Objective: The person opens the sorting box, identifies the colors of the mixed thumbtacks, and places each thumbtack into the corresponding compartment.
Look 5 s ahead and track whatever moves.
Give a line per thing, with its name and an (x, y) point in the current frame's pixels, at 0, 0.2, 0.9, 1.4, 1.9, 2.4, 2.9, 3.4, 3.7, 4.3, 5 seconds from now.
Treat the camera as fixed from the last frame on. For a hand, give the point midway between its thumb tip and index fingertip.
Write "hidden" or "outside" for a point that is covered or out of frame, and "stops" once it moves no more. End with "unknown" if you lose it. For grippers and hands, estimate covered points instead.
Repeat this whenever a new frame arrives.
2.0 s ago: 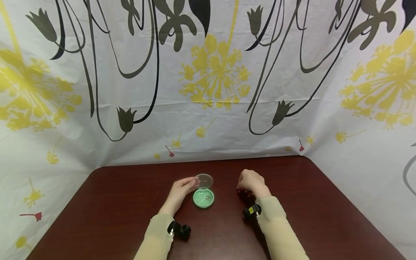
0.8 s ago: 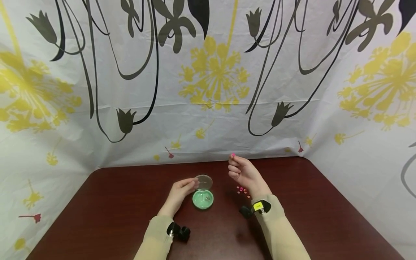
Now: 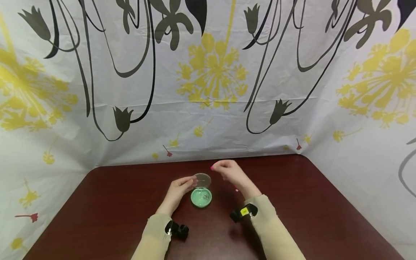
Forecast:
pink thumbtack: (213, 168) (203, 186) (200, 200) (200, 204) stops
pink thumbtack: (237, 190) (237, 190) (237, 190) (237, 190) (237, 190) (237, 190) (237, 190) (236, 188) (231, 183) (238, 155) (246, 152)
right hand: (216, 169) (207, 185) (204, 201) (226, 183) (243, 189) (241, 190) (241, 190) (242, 190) (237, 184) (243, 157) (250, 152)

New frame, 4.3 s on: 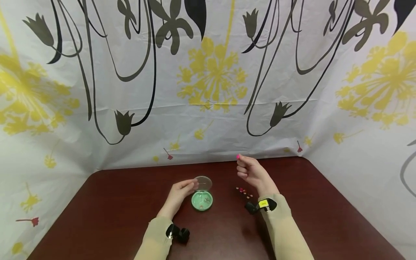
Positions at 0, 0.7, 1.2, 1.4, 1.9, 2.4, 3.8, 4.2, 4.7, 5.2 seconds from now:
pink thumbtack: (239, 157) (246, 154) (245, 154) (236, 156) (203, 196) (203, 204) stops
pink thumbtack: (237, 188) (237, 188) (237, 188) (237, 188) (237, 188) (237, 188) (237, 188) (237, 186) (236, 186) (226, 177)
right hand: (243, 159) (250, 154) (249, 154) (240, 159) (206, 195) (206, 205) (240, 186) (240, 187) (240, 186) (230, 177)

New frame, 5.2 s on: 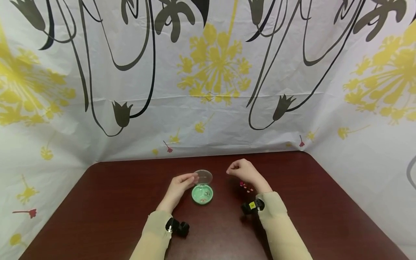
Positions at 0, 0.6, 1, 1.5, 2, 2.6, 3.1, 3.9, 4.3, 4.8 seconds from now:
pink thumbtack: (228, 173) (222, 155) (227, 153) (229, 152) (220, 159) (204, 191) (201, 198) stops
right hand: (231, 172) (227, 155) (231, 153) (233, 152) (223, 160) (207, 193) (202, 198) (201, 200) (207, 194) (245, 183)

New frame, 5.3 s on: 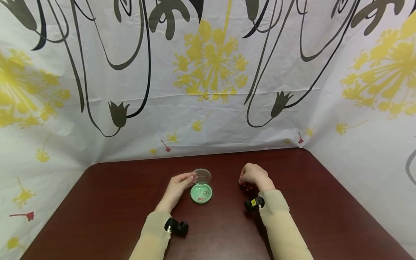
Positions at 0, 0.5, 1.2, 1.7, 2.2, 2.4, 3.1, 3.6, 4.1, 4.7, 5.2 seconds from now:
pink thumbtack: (240, 183) (240, 182) (230, 160) (229, 151) (232, 149) (226, 152) (202, 190) (200, 197) stops
right hand: (246, 182) (245, 183) (233, 161) (233, 153) (236, 151) (230, 154) (205, 191) (203, 197) (203, 199) (204, 197) (244, 175)

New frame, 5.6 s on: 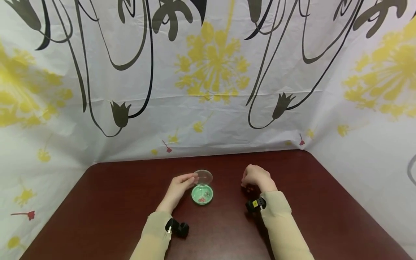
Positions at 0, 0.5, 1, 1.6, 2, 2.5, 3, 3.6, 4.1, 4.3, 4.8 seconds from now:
pink thumbtack: (243, 184) (242, 183) (238, 181) (238, 181) (234, 158) (241, 151) (233, 154) (202, 191) (201, 198) stops
right hand: (247, 185) (247, 184) (244, 183) (243, 182) (236, 160) (245, 153) (237, 157) (205, 192) (202, 198) (202, 199) (219, 181)

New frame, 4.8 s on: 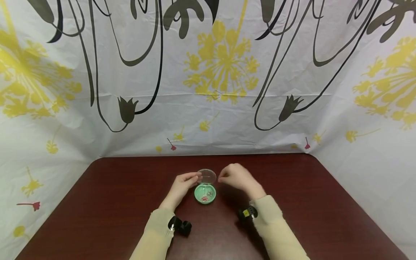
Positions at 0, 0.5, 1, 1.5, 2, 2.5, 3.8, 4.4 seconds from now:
pink thumbtack: (246, 182) (246, 182) (246, 181) (244, 182) (244, 180) (243, 178) (251, 152) (214, 178)
right hand: (223, 181) (249, 182) (252, 182) (250, 183) (248, 180) (247, 177) (255, 153) (217, 178)

